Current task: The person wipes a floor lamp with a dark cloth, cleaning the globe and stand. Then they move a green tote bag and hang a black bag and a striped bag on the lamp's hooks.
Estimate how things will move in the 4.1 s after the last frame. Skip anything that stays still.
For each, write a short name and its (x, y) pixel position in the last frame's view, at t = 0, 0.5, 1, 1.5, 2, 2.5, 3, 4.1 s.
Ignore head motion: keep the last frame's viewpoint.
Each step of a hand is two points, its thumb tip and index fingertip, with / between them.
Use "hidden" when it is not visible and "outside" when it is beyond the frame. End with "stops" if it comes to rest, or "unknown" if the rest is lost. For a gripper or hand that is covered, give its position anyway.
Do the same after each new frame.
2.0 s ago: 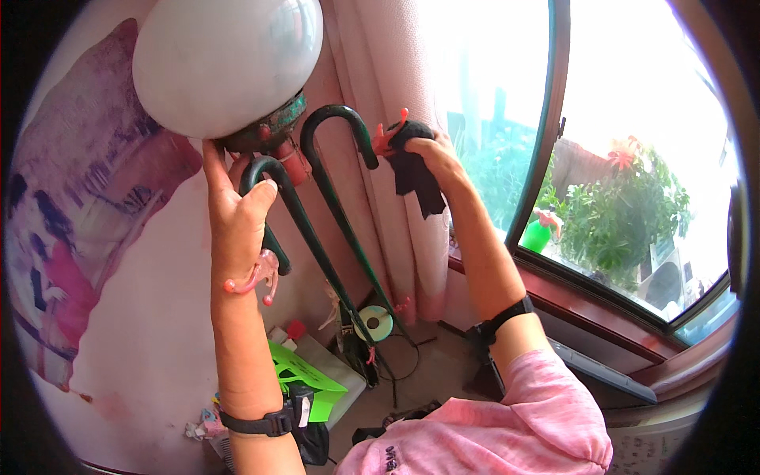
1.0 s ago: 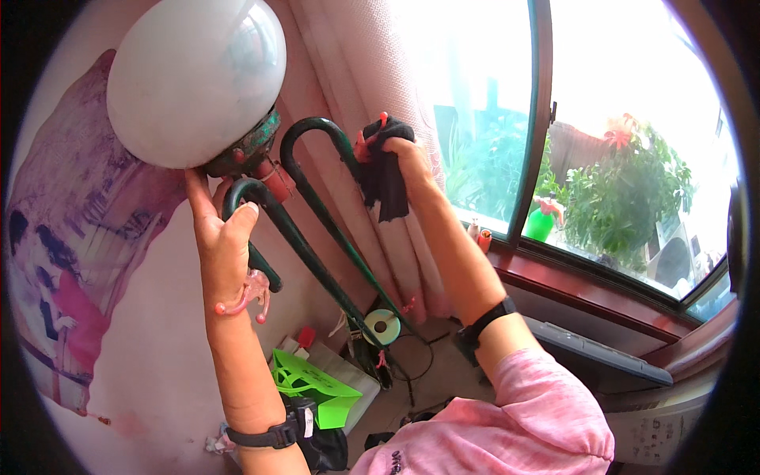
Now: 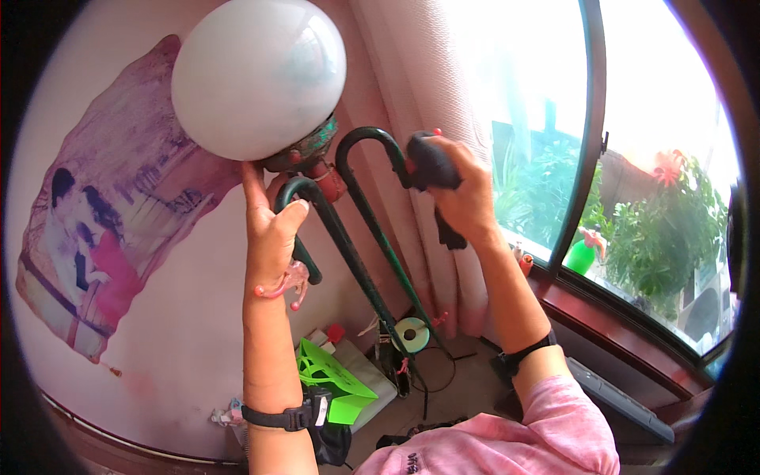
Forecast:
dark navy cloth: (436, 172) (376, 214) (359, 192) (365, 199) (398, 257) (390, 299) (398, 377) (344, 339)
left hand: (309, 204)/(276, 138) (307, 202)/(265, 134) (304, 203)/(265, 139) (309, 204)/(273, 139) (310, 201)/(279, 143) (373, 320)/(372, 298) (389, 354)/(400, 334) (203, 223)/(241, 235)
right hand: (436, 173)/(430, 140) (352, 197)/(333, 179) (363, 198)/(346, 158) (366, 202)/(352, 168) (395, 250)/(387, 223) (398, 293)/(389, 264) (406, 365)/(387, 324) (384, 373)/(329, 313)

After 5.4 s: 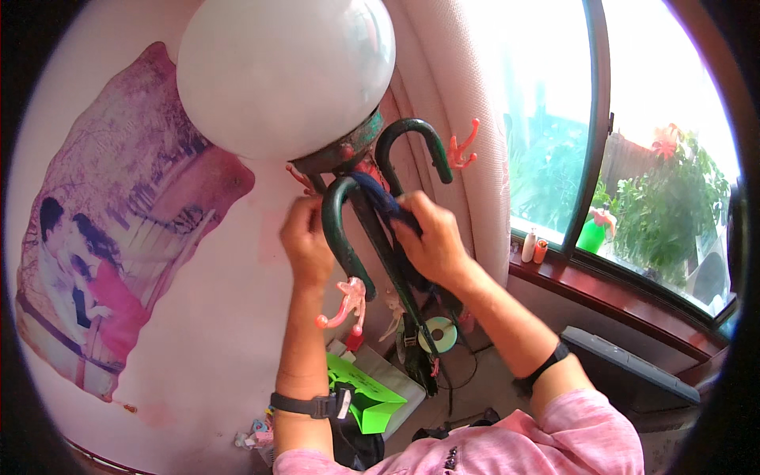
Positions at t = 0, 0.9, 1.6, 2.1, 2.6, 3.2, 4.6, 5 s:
dark navy cloth: (387, 208) (403, 224) (452, 326) (488, 153) (473, 186) (439, 224) (398, 208) (412, 214)
left hand: (323, 204)/(324, 203) (346, 224)/(348, 226) (346, 229)/(352, 229) (331, 205)/(339, 199) (353, 145)/(367, 137) (354, 179)/(364, 169) (354, 201)/(368, 189) (357, 195)/(373, 184)
right hand: (396, 224)/(400, 207) (395, 199)/(401, 183) (448, 285)/(432, 278) (466, 54)/(437, 59) (403, 128)/(394, 124) (393, 179)/(397, 119) (409, 244)/(416, 238) (415, 194)/(425, 179)

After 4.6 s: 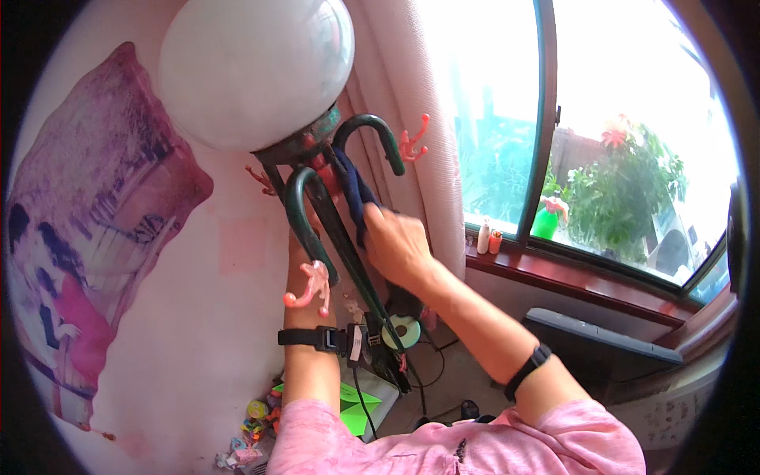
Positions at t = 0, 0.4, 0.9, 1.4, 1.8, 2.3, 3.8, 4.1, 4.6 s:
dark navy cloth: (356, 199) (371, 203) (365, 211) (369, 219) (435, 375) (414, 356) (294, 210) (294, 217) (252, 169)
left hand: (314, 197)/(327, 185) (316, 191)/(331, 180) (311, 189)/(328, 179) (307, 190)/(324, 181) (301, 196)/(321, 185) (390, 367)/(394, 337) (259, 108)/(266, 102) (263, 109)/(258, 102) (261, 185)/(239, 161)
right hand: (369, 232)/(376, 225) (374, 181)/(383, 167) (378, 245)/(388, 237) (380, 262)/(385, 256) (434, 348)/(428, 344) (416, 332)/(414, 309) (322, 34)/(325, 29) (320, 45)/(326, 36) (340, 55)/(344, 44)

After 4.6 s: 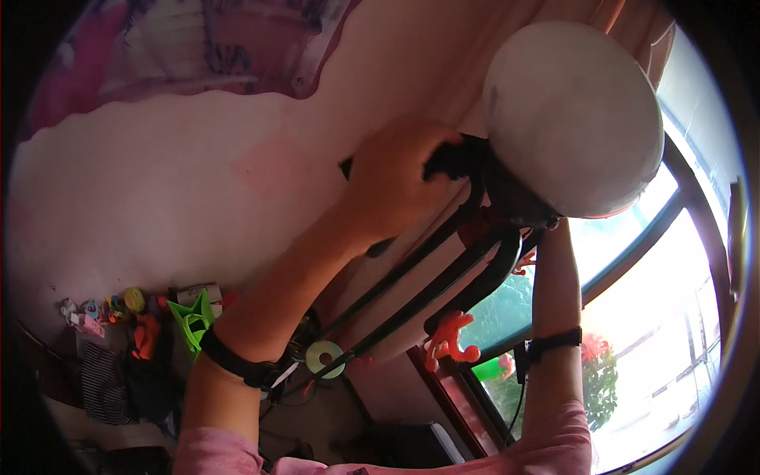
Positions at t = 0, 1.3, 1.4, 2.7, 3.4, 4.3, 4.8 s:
dark navy cloth: (449, 160) (341, 243) (340, 236) (432, 238) (431, 232) (422, 233) (331, 317)
left hand: (437, 180)/(448, 141) (441, 213)/(445, 199) (450, 200)/(454, 185) (403, 267)/(407, 258) (411, 260)/(418, 245) (392, 281)/(390, 270) (359, 260)/(352, 263)
right hand: (540, 150)/(542, 143) (525, 155)/(529, 147) (524, 156)/(528, 148) (529, 144)/(530, 137) (516, 147)/(518, 139) (557, 156)/(551, 147) (564, 257)/(560, 248)

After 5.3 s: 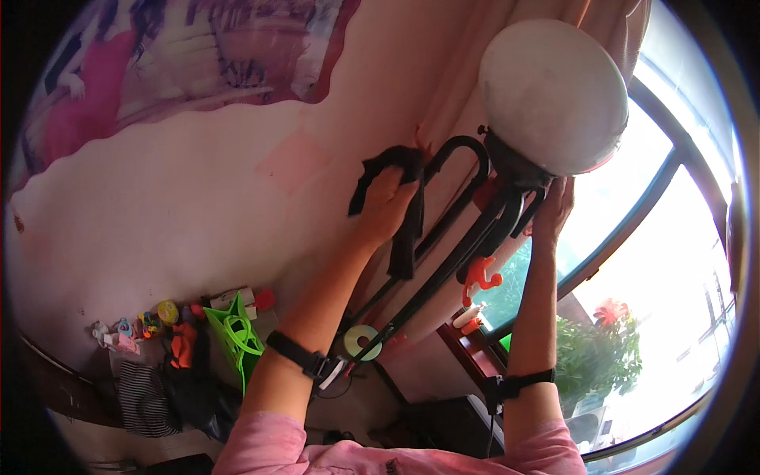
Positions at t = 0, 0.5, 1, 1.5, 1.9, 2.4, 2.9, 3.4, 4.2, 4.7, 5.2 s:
dark navy cloth: (401, 190) (401, 177) (393, 166) (385, 176) (400, 172) (372, 164) (411, 183) (400, 185) (419, 159) (433, 172) (429, 192)
left hand: (417, 180)/(416, 174) (433, 204)/(424, 198) (440, 184)/(427, 172) (414, 173)/(409, 181) (415, 131)/(415, 131) (418, 131)/(417, 129) (413, 134)/(421, 139) (448, 189)/(452, 177) (444, 154)/(446, 139) (473, 180)/(477, 170) (468, 141)/(481, 137)
right hand: (565, 171)/(557, 158) (560, 180)/(543, 172) (560, 180)/(542, 180) (560, 182)/(544, 174) (558, 181)/(542, 172) (557, 178)/(539, 171) (556, 177)/(545, 162) (552, 175)/(540, 162) stops

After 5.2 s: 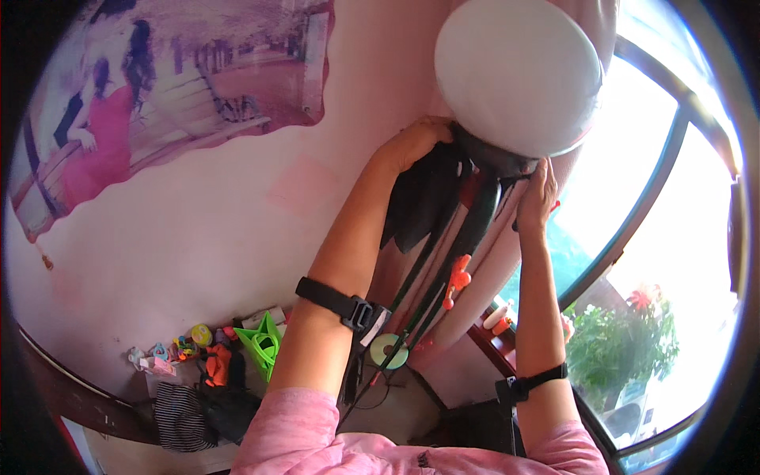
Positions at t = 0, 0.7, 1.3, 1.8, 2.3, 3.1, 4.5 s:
dark navy cloth: (422, 196) (401, 182) (358, 141) (423, 213) (397, 205) (384, 210) (382, 214)
left hand: (451, 139)/(467, 133) (408, 187)/(409, 178) (305, 119)/(323, 103) (393, 168)/(398, 161) (400, 159)/(410, 154) (401, 166)/(415, 163) (393, 168)/(394, 158)

